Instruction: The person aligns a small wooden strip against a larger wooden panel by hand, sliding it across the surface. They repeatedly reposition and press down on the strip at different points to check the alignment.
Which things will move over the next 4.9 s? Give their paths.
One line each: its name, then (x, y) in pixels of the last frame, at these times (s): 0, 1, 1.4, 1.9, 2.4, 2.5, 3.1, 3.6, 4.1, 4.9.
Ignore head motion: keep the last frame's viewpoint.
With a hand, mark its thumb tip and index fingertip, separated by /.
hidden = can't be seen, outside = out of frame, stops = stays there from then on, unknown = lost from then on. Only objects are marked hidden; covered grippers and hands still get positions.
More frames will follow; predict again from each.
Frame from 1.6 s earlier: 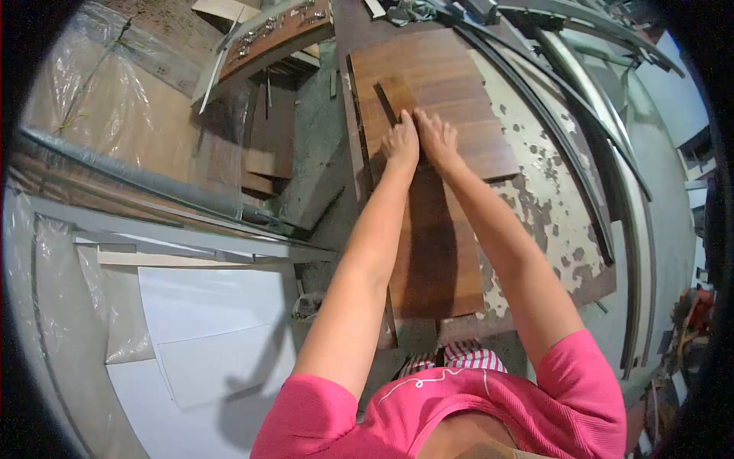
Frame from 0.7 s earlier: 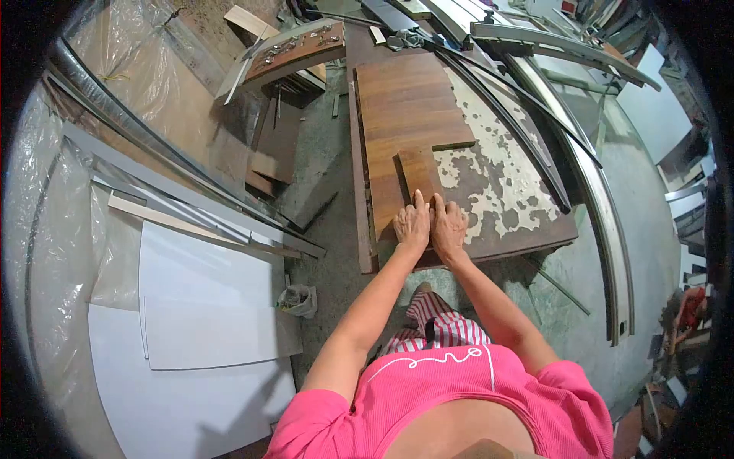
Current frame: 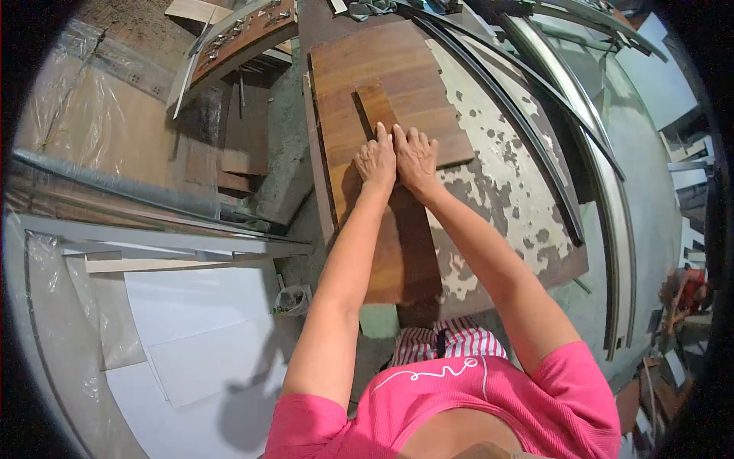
small wooden strip: (382, 118) (385, 97) (386, 89) (428, 248) (421, 197) (417, 173) (387, 60) (381, 37) (400, 71) (429, 131)
left hand: (390, 138)/(377, 125) (362, 46)/(357, 54) (393, 107)/(382, 97) (434, 272)/(421, 253) (426, 219)/(414, 200) (422, 197)/(410, 178) (393, 75)/(384, 68) (384, 43)/(378, 43) (405, 86)/(395, 79) (436, 153)/(422, 140)
right hand: (398, 141)/(399, 126) (372, 53)/(374, 50) (401, 108)/(404, 101) (444, 279)/(445, 259) (434, 226)/(438, 210) (430, 203)/(434, 187) (400, 76)/(402, 71) (386, 46)/(391, 44) (409, 88)/(415, 85) (445, 160)/(447, 142)

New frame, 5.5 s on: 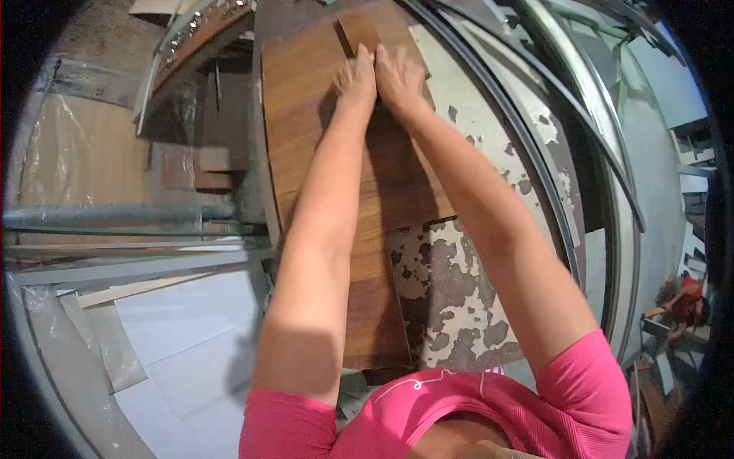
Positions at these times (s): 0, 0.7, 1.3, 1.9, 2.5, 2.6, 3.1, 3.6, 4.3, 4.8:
small wooden strip: (366, 44) (364, 33) (411, 157) (418, 134) (398, 25) (393, 16) (392, 16) (421, 133) (406, 190) (379, 64)
left hand: (373, 55)/(365, 55) (371, 48)/(364, 45) (420, 185)/(403, 162) (427, 161)/(410, 139) (404, 41)/(393, 36) (399, 28)/(389, 28) (395, 29)/(388, 29) (426, 159)/(413, 135) (411, 221)/(399, 194) (384, 87)/(375, 74)
right hand: (375, 62)/(384, 52) (378, 51)/(382, 46) (428, 197)/(437, 173) (437, 170)/(441, 152) (411, 45)/(415, 41) (405, 33)/(410, 31) (398, 32)/(408, 31) (433, 166)/(443, 153) (423, 226)/(429, 205) (393, 92)/(400, 81)

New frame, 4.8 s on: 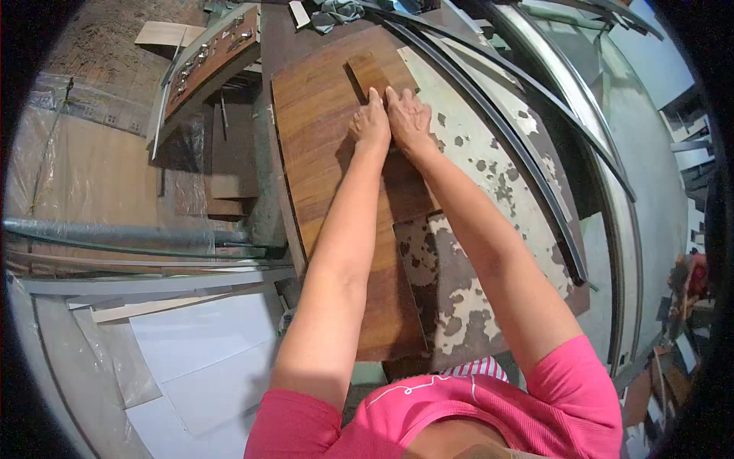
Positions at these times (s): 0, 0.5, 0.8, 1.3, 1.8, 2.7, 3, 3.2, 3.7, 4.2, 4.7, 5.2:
small wooden strip: (375, 83) (359, 50) (363, 55) (399, 169) (392, 260) (349, 76) (338, 51) (339, 53) (371, 124) (403, 321) (383, 293) (344, 129)
left hand: (381, 102)/(372, 92) (361, 58)/(356, 59) (364, 67)/(359, 67) (404, 192)/(393, 172) (390, 287)/(383, 262) (350, 91)/(344, 84) (339, 64)/(336, 65) (339, 62)/(337, 62) (372, 144)/(367, 132) (406, 343)/(397, 321) (390, 320)/(380, 297) (354, 149)/(341, 135)
right hand: (389, 105)/(394, 96) (367, 59)/(372, 56) (369, 69)/(376, 65) (417, 199)/(418, 178) (409, 291)/(412, 269) (362, 91)/(362, 80) (346, 64)/(351, 59) (346, 64)/(352, 60) (386, 149)/(389, 134) (424, 352)/(423, 336) (407, 323)/(404, 307) (361, 150)/(363, 137)

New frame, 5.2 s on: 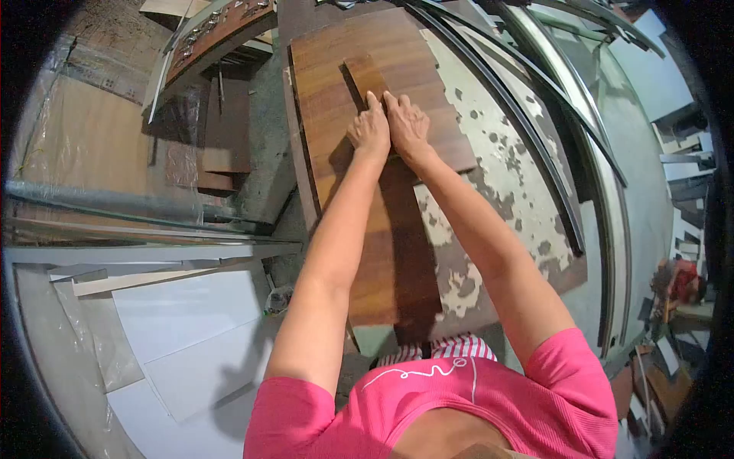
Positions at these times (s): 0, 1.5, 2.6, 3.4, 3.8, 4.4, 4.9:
small wooden strip: (373, 88) (395, 191) (363, 159) (333, 44) (347, 57) (392, 281) (359, 253)
left hand: (381, 107)/(368, 95) (399, 216)/(386, 193) (367, 187)/(356, 166) (337, 27)/(326, 36) (347, 71)/(341, 70) (393, 304)/(383, 283) (362, 274)/(352, 254)
right hand: (387, 109)/(390, 98) (410, 220)/(414, 204) (380, 189)/(383, 173) (338, 31)/(339, 33) (353, 73)/(359, 70) (408, 304)/(409, 286) (375, 278)/(377, 259)

